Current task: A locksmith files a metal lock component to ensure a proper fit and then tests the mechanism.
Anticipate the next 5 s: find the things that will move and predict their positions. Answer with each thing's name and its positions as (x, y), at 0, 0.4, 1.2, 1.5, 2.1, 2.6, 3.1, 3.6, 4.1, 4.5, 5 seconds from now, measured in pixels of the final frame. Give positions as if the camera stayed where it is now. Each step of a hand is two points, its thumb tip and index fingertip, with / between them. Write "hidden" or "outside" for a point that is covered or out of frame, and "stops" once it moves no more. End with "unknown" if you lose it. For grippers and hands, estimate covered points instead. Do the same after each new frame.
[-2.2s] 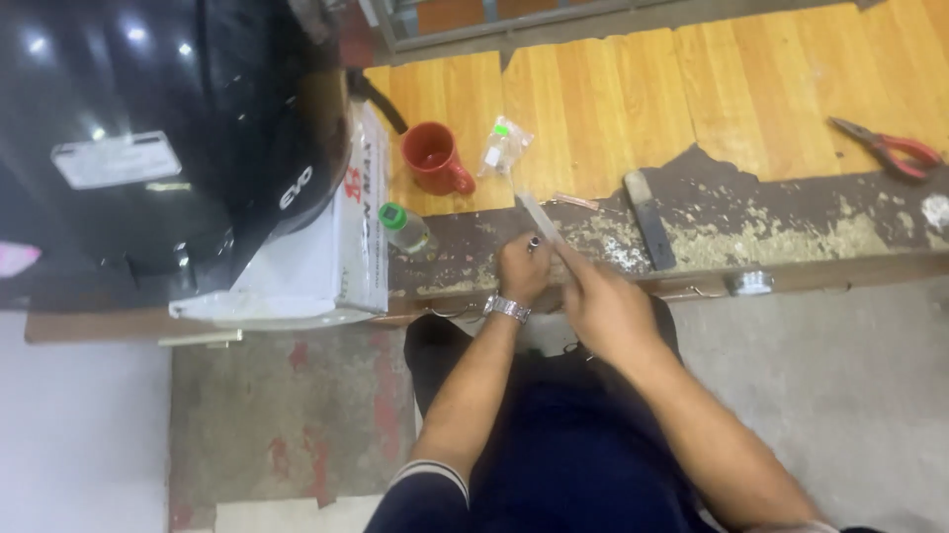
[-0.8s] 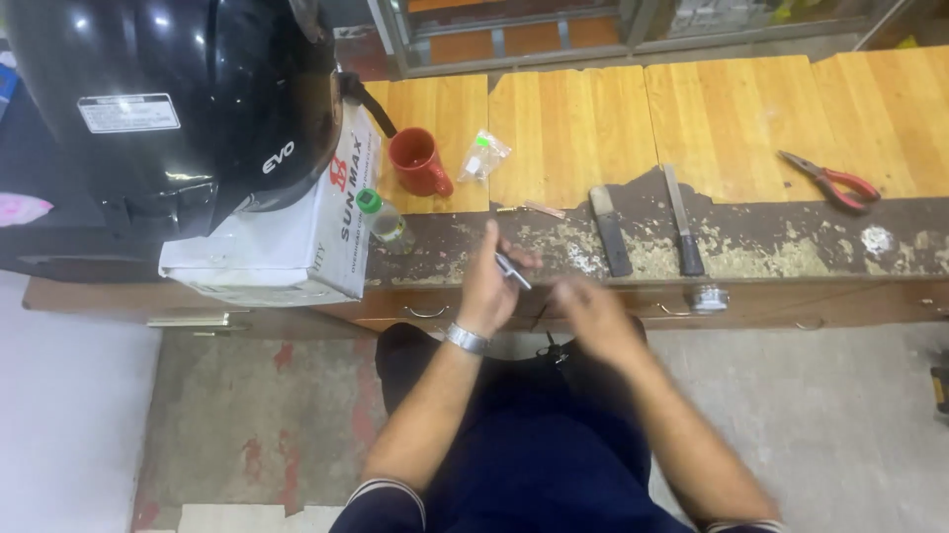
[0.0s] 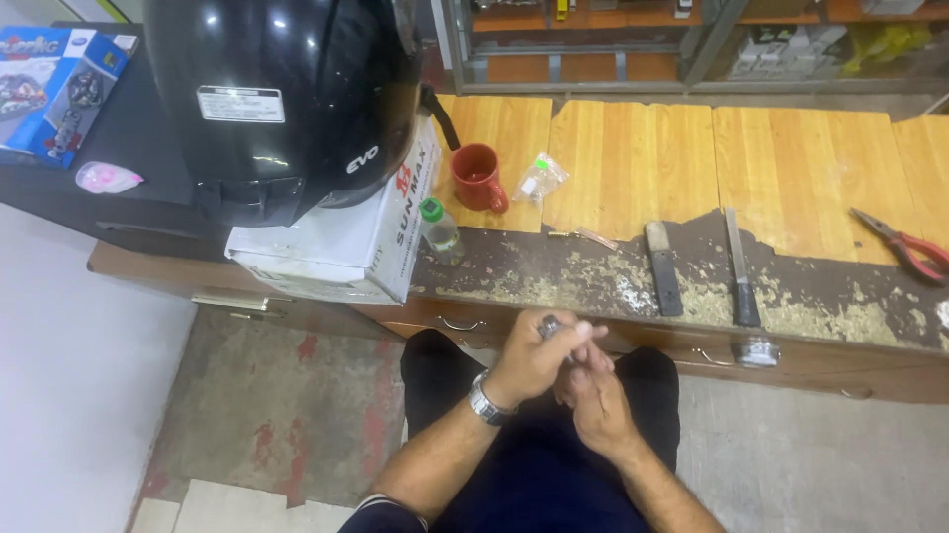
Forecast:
metal lock component with shaft: (553, 330) (547, 345) (567, 357) (561, 340) (555, 322) (562, 326) (550, 327) (551, 315) stops
left hand: (590, 323)/(582, 358) (585, 344)/(580, 368) (594, 354)/(589, 382) (588, 329)/(572, 346) (586, 329)/(573, 333) (596, 337)/(581, 337) (590, 341)/(583, 327) (573, 329)/(564, 294) (556, 325)/(543, 296) (557, 329)/(547, 302) (561, 333)/(538, 294)
right hand: (577, 368)/(555, 367) (572, 373)/(556, 367) (577, 374)/(563, 384) (558, 347)/(543, 354) (564, 355)/(542, 388) (568, 360)/(541, 380) (561, 346)/(554, 340) (566, 344)/(565, 333) stops

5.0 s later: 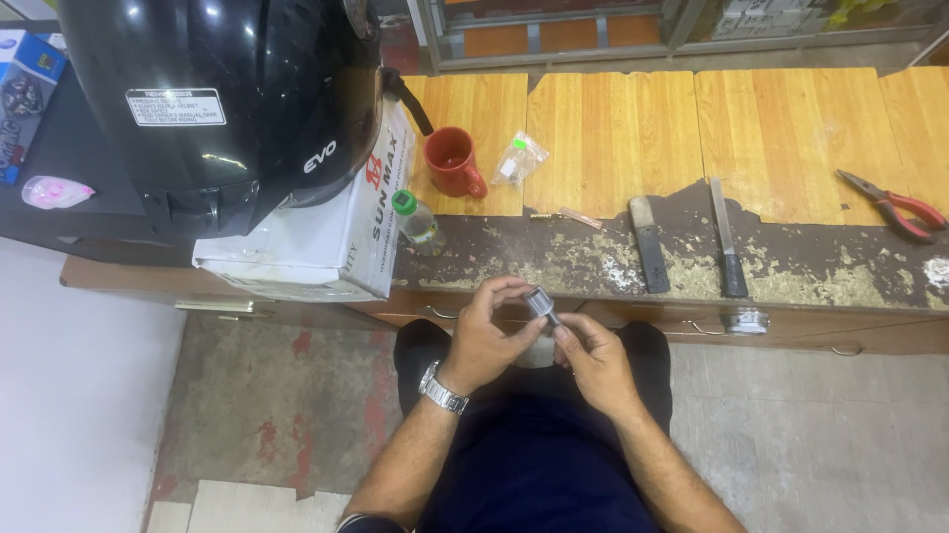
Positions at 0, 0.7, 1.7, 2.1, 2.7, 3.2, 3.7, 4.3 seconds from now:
flat metal file with black handle: (725, 237) (725, 237) (725, 237) (723, 236) (573, 263) (512, 246) (521, 259) (542, 232)
metal lock component with shaft: (541, 305) (496, 257) (504, 241) (526, 241) (532, 244) stops
left hand: (545, 321)/(520, 281) (508, 253)/(516, 243) (523, 243)/(524, 232) (557, 235)/(545, 243) (554, 234)/(548, 247) stops
right hand: (557, 329)/(547, 319) (648, 317)/(626, 296) (658, 252)/(674, 244) (706, 268)/(734, 255) (577, 300)/(576, 265) (521, 281)/(513, 253) (527, 295)/(523, 265) (549, 275)/(542, 234)

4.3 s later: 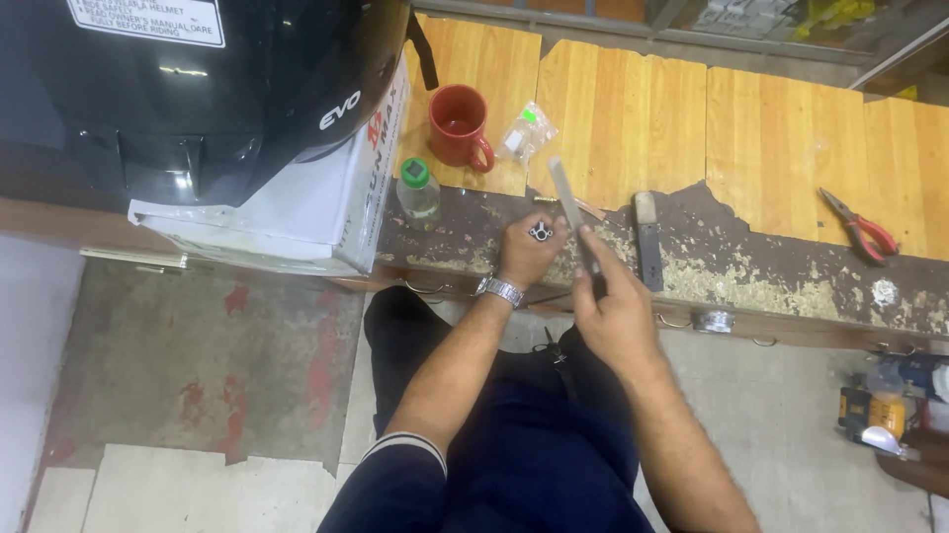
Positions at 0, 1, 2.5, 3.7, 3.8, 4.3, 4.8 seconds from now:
flat metal file with black handle: (578, 225) (547, 250) (603, 236) (605, 241) (604, 243) (608, 243) (550, 242)
metal lock component with shaft: (540, 232) (544, 231) (565, 250) (538, 221) (540, 215) (520, 225) (518, 226)
left hand: (562, 225)/(555, 234) (562, 232)/(554, 235) (583, 241)/(567, 251) (563, 208)/(556, 227) (573, 199)/(562, 217) (544, 218)/(536, 235) (546, 218)/(538, 238)
right hand: (583, 274)/(581, 229) (551, 287)/(551, 258) (595, 274)/(603, 248) (595, 275)/(596, 255) (595, 273)/(595, 256) (598, 273)/(595, 256) (556, 284)/(548, 243)

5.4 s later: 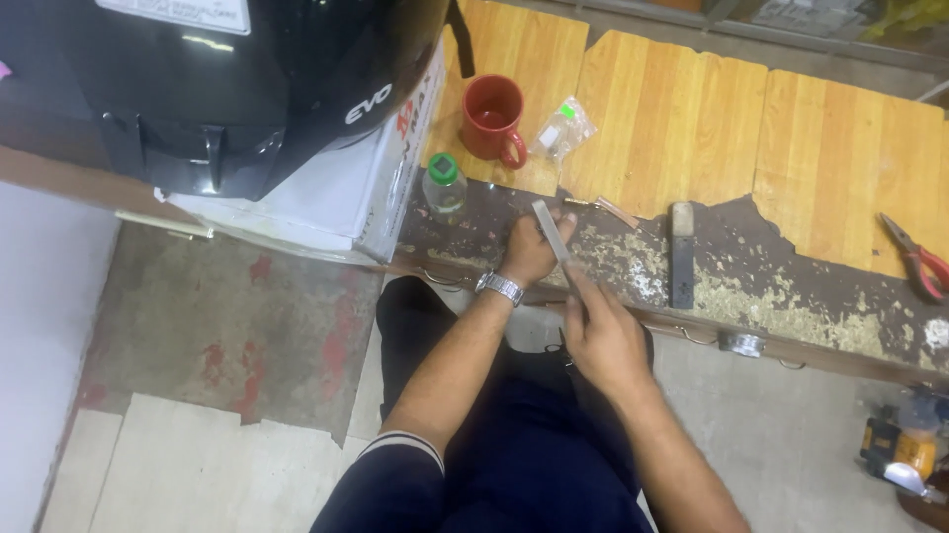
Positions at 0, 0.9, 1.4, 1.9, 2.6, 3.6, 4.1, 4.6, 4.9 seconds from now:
flat metal file with black handle: (564, 259) (567, 271) (571, 227) (556, 244) (567, 231) (570, 198) (568, 276) (561, 247) (583, 246)
right hand: (567, 297)/(566, 268) (579, 319)/(573, 292) (583, 277)/(573, 242) (563, 282)/(556, 253) (581, 284)/(573, 245) (576, 244)/(572, 205) (574, 319)/(568, 284) (568, 282)/(565, 249) (593, 293)/(588, 252)

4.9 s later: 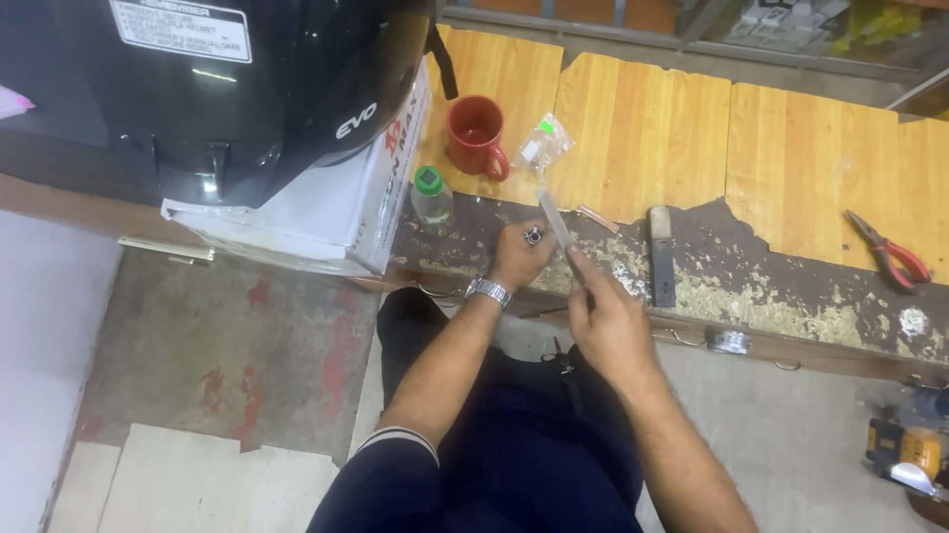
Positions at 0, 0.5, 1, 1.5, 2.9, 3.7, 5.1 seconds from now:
flat metal file with black handle: (565, 244) (547, 263) (543, 248) (554, 215) (619, 220) (585, 233) (746, 247)
metal lock component with shaft: (532, 235) (534, 238) (535, 241) (536, 244) (528, 225) (515, 203) (534, 236)
left hand: (557, 233)/(549, 248) (553, 236)/(551, 247) (561, 242)/(557, 252) (562, 238)/(551, 251) (552, 225)/(542, 244) (543, 205)/(537, 221) (559, 239)/(547, 252)
right hand: (576, 288)/(570, 250) (557, 304)/(551, 272) (546, 281)/(540, 243) (564, 261)/(559, 227) (615, 267)/(622, 230) (580, 270)/(593, 241) (747, 280)/(764, 269)

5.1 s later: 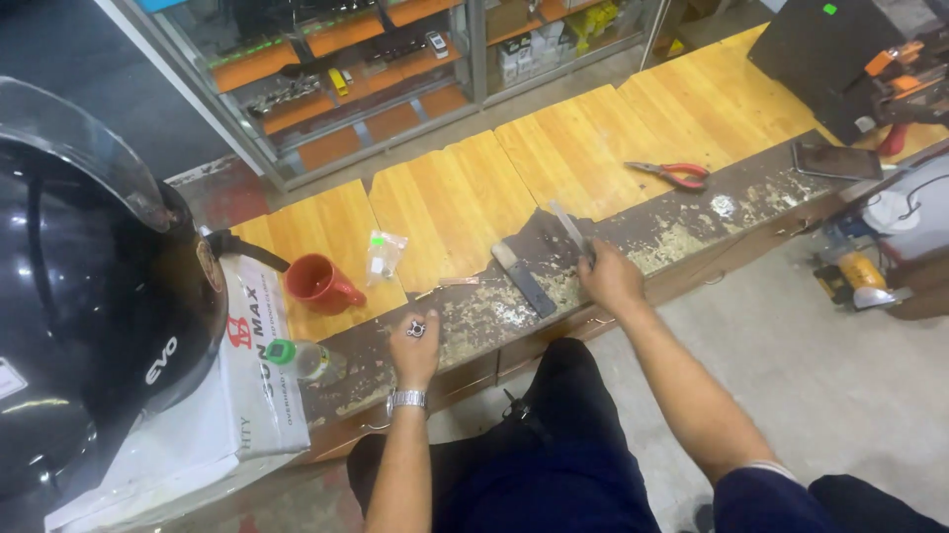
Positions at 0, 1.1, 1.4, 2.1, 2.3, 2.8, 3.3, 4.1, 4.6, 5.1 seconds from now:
metal lock component with shaft: (415, 329) (445, 392) (458, 420) (468, 391) (477, 405) (491, 422) (462, 412) (469, 430) (466, 413) (470, 403)
left hand: (436, 318)/(435, 333) (426, 387)/(444, 431) (446, 374)/(464, 405) (500, 397)/(500, 395) (507, 406)/(504, 401) (512, 419)/(514, 405) (500, 428)/(504, 411) (497, 424)/(508, 448) (484, 389)/(477, 402) (484, 386)/(474, 406)
right hand: (581, 260)/(590, 244) (459, 427)/(434, 429) (479, 425)/(481, 447) (485, 382)/(474, 400) (482, 391)/(471, 408) (486, 400)/(467, 410) (496, 411)/(484, 440) (497, 433)/(486, 445) (449, 395)/(438, 415) (484, 387)/(466, 401)

